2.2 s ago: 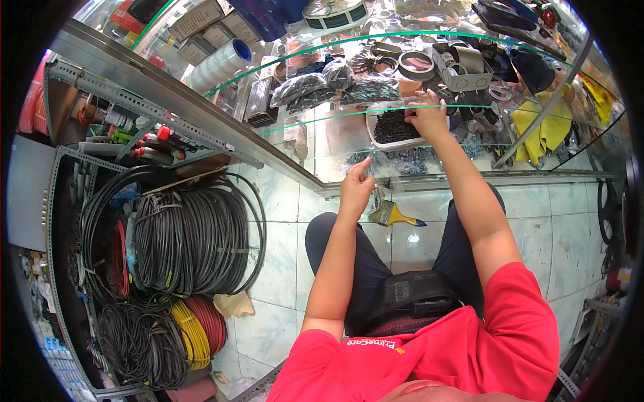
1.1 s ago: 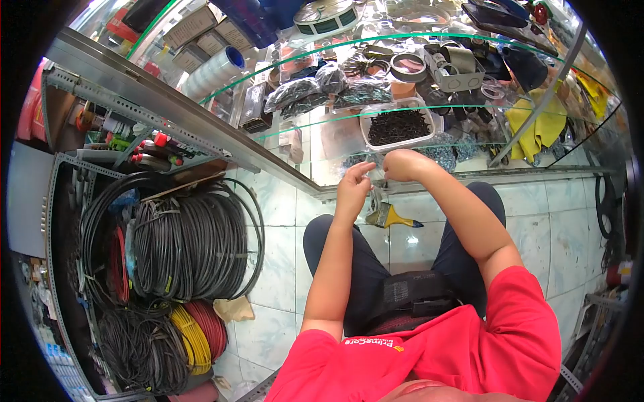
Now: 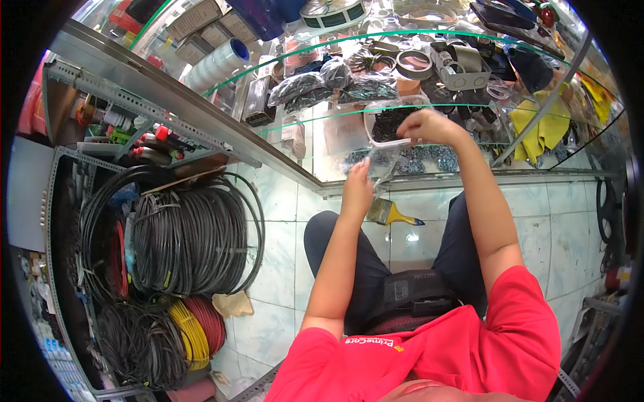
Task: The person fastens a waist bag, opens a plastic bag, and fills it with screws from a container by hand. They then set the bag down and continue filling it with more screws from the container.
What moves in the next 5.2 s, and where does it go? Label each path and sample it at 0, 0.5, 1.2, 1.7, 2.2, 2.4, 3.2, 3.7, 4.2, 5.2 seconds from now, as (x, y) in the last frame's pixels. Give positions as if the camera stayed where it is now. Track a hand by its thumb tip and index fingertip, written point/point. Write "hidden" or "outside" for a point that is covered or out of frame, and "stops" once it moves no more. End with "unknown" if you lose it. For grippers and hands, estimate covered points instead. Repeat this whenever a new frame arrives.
clear plastic bag: (381, 169) (373, 176) (375, 179) (386, 178) (380, 177) (382, 176) (385, 173) (387, 175) (388, 176) (385, 189)
left hand: (366, 180)/(369, 163) (356, 178)/(356, 158) (366, 181)/(366, 159) (374, 178)/(371, 155) stops
right hand: (409, 137)/(405, 134) (411, 111)/(414, 107) (413, 104)/(411, 99) (387, 148)/(379, 152) (385, 144)/(382, 151) (387, 141)/(381, 149) (423, 104)/(421, 106) (436, 107)/(435, 107) (419, 127)/(420, 125) (411, 112)/(415, 111)

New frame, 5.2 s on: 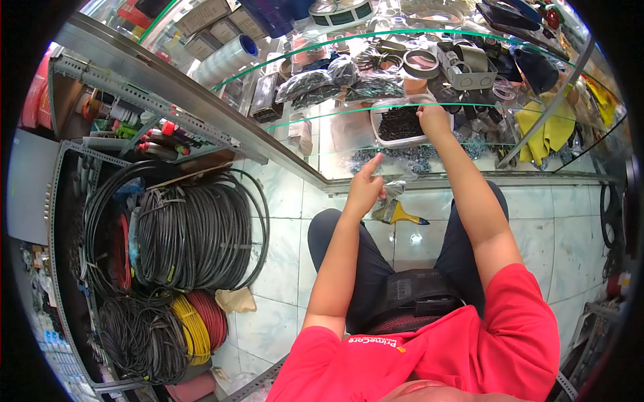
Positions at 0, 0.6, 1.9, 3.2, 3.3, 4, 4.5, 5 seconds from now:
clear plastic bag: (390, 187) (385, 191) (387, 188) (387, 177) stops
right hand: (417, 111)/(421, 110) (386, 176)/(385, 174) (419, 120)/(419, 117) (425, 112)/(422, 108) (427, 111)/(425, 106) (421, 109)/(420, 108) (415, 113)/(414, 107) (421, 93)/(418, 94)

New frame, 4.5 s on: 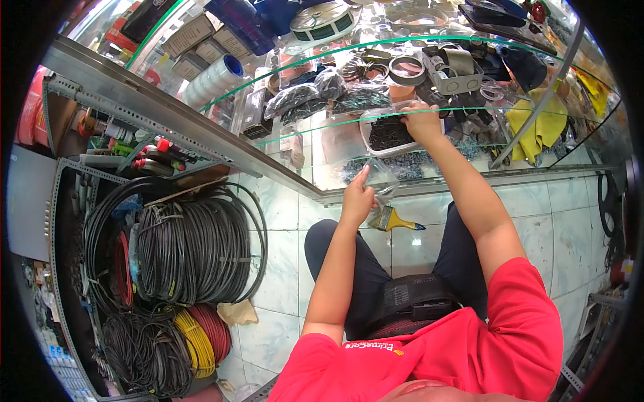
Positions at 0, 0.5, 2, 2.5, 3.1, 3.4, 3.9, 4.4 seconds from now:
right hand: (404, 120)/(402, 115) (408, 100)/(405, 101) (383, 184)/(382, 184) (427, 109)/(423, 107) (418, 114)/(420, 108) (412, 115)/(411, 114) (409, 118)/(407, 115) (411, 129)/(409, 121)

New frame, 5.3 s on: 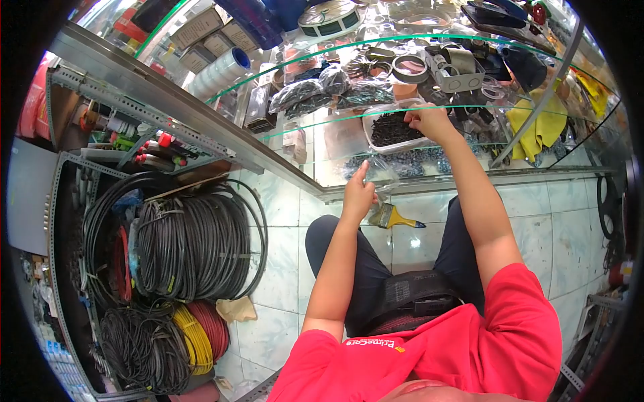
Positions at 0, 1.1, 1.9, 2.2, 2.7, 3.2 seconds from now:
right hand: (411, 128)/(409, 124) (408, 119)/(413, 117) (382, 168)/(382, 166) (414, 126)/(408, 122) (418, 111)/(421, 105) (410, 117)/(410, 116)

